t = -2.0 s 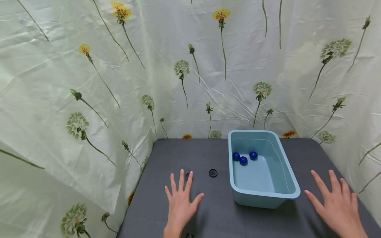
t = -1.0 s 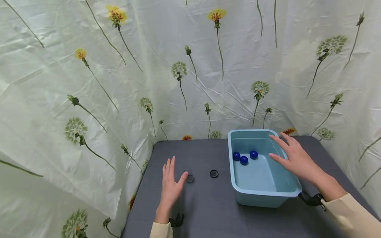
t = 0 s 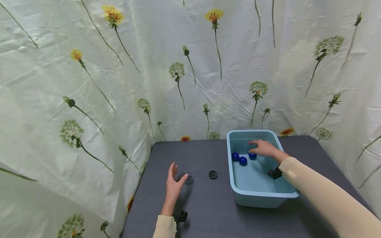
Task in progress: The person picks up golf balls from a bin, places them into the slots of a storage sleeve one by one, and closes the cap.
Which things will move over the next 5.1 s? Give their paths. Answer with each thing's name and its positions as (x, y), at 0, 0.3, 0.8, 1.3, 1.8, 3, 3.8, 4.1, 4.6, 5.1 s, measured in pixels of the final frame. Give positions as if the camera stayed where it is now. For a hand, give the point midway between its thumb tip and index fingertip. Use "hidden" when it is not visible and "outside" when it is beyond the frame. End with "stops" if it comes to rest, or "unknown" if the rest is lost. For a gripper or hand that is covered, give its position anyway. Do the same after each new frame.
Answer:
blue golf ball: (252, 156) (252, 156) (251, 158) (253, 164) (252, 158) (247, 163) (230, 172) (227, 175) (208, 192) (203, 194)
clear plastic storage sleeve: (188, 177) (188, 177) (187, 178) (186, 178) (187, 178) (198, 179) (210, 184) (213, 185) (215, 185) (210, 186)
left hand: (179, 170) (182, 171) (187, 173) (187, 173) (188, 173) (202, 174) (214, 180) (216, 182) (216, 185) (213, 185)
right hand: (249, 148) (250, 153) (251, 158) (253, 165) (250, 161) (242, 164) (225, 173) (223, 175) (223, 176) (228, 164)

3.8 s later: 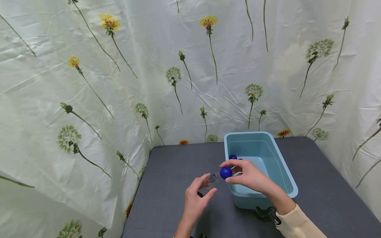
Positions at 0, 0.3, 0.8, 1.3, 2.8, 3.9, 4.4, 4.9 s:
blue golf ball: (226, 173) (223, 176) (206, 194) (201, 196) (197, 196) stops
right hand: (222, 175) (220, 177) (220, 178) (225, 166) (239, 161) (241, 168) stops

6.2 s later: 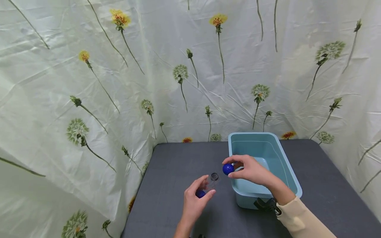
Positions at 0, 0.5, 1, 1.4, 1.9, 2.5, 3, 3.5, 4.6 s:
blue golf ball: (228, 169) (220, 173) (219, 176) (206, 190) stops
right hand: (225, 171) (216, 176) (215, 177) (223, 165) (233, 150) (236, 151) (236, 157) (238, 163) (240, 166)

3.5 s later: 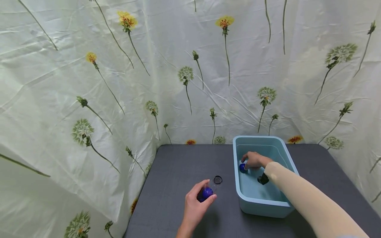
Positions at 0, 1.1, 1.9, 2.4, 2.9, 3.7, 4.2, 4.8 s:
blue golf ball: (202, 198) (203, 198) (203, 198) (204, 198) (204, 199) (204, 200) (203, 201) (194, 203)
blue golf ball: (208, 193) (209, 194) (209, 193) (211, 194) (210, 194) (210, 195) (208, 195) (199, 197)
blue golf ball: (243, 168) (245, 168) (248, 165) (247, 168) (235, 177) (224, 182) (214, 190) (205, 190)
clear plastic storage sleeve: (209, 191) (210, 192) (210, 191) (211, 192) (211, 192) (212, 193) (211, 192) (201, 194)
left hand: (211, 189) (212, 189) (212, 190) (214, 190) (213, 190) (214, 191) (213, 192) (204, 192)
right hand: (243, 166) (244, 170) (246, 167) (246, 169) (232, 179) (221, 184) (220, 184) (212, 180)

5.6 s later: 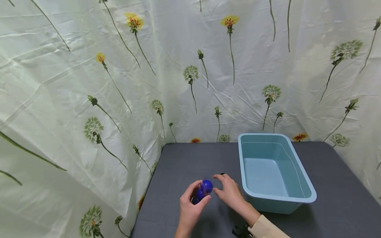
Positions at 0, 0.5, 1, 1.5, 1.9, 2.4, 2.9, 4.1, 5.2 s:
blue golf ball: (196, 200) (194, 200) (194, 199) (195, 199) (194, 198) (193, 196) (194, 197) (205, 200) (208, 201)
blue golf ball: (201, 194) (198, 193) (198, 193) (199, 193) (198, 192) (196, 191) (198, 191) (211, 195) (212, 196)
blue golf ball: (207, 186) (204, 186) (203, 185) (205, 186) (203, 185) (201, 184) (203, 184) (216, 190) (217, 191)
clear plastic storage sleeve: (202, 192) (200, 191) (199, 190) (201, 190) (200, 189) (198, 187) (200, 187) (212, 194) (214, 194)
black round cap: (223, 175) (222, 177) (224, 177) (223, 180) (220, 180) (213, 182) (214, 181) (224, 186) (221, 184)
left hand: (204, 189) (202, 188) (201, 188) (202, 188) (201, 187) (199, 186) (201, 186) (215, 194) (216, 192)
right hand: (212, 184) (216, 176) (222, 175) (221, 177) (218, 178) (210, 181) (211, 180) (215, 189) (215, 185)

